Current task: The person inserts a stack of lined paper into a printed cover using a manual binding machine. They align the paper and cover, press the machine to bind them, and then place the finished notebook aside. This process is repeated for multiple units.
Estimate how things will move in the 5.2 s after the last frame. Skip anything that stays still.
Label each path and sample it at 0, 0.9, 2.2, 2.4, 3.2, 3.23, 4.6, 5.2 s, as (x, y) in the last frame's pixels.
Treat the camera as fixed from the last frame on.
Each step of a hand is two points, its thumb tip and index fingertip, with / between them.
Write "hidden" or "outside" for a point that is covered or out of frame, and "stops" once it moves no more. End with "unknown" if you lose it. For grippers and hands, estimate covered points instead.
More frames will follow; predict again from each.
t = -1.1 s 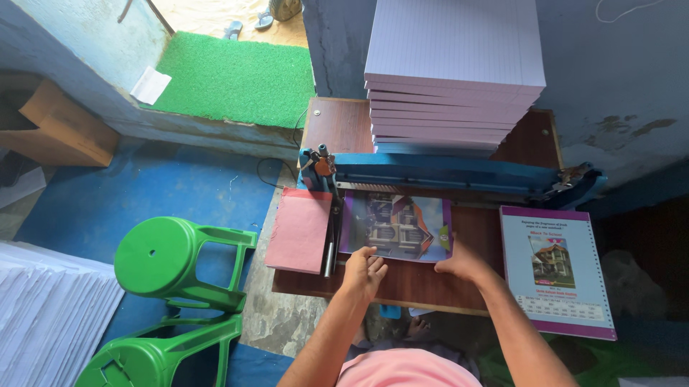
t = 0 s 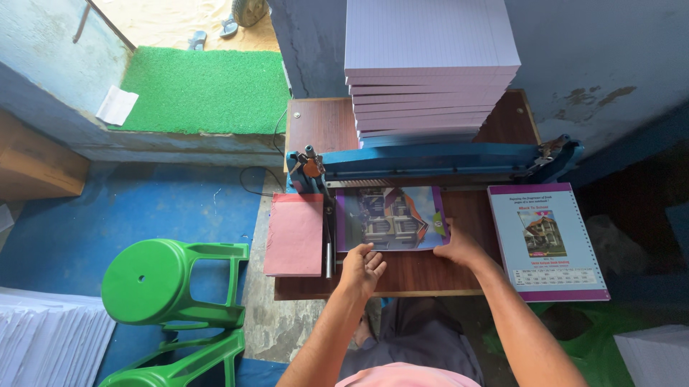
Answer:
lined paper set with purple printed cover: (391, 219) (391, 218) (399, 220) (398, 214) (463, 213) (468, 217) (545, 243) (544, 241)
left hand: (370, 240)/(370, 243) (369, 240)/(370, 242) (391, 253)/(399, 236) (389, 240)/(400, 221) (425, 213)/(428, 208) (430, 217)/(432, 212) (499, 241)/(490, 233) (501, 241)/(496, 235)
right hand: (428, 247)/(431, 222) (425, 242)/(421, 229) (446, 233)/(446, 230) (461, 212)/(451, 220) (498, 216)/(494, 206) (502, 219)/(499, 208) (565, 238)/(570, 220) (561, 233)/(565, 223)

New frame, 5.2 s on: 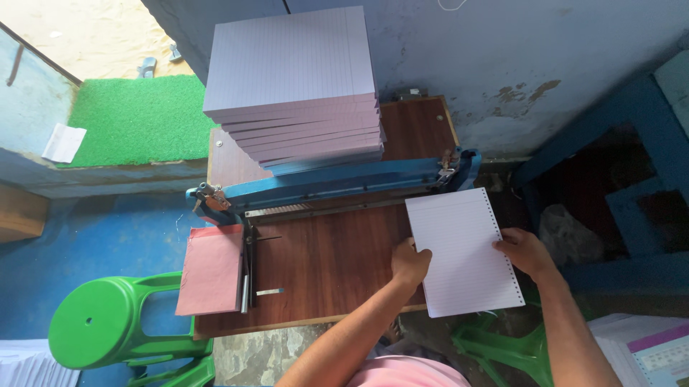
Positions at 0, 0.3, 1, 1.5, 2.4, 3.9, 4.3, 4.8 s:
lined paper set with purple printed cover: (464, 253) (463, 253) (444, 256) stops
thin batch of white lined sheets: (291, 59) (291, 59) (291, 59) (291, 59) (288, 52) (288, 80) (291, 104) (306, 194)
left hand: (426, 254)/(425, 247) (430, 253)/(431, 245) (311, 169)/(309, 156) (251, 111)/(245, 96) (254, 108)/(251, 94) (221, 114)/(221, 107) (190, 136)/(179, 128) (234, 198)/(227, 198)
right hand: (487, 240)/(492, 228) (484, 235)/(490, 233) (410, 134)/(417, 126) (330, 101)/(329, 86) (336, 86)/(339, 82) (354, 110)/(346, 99) (368, 112)/(366, 102) (374, 181)/(378, 170)

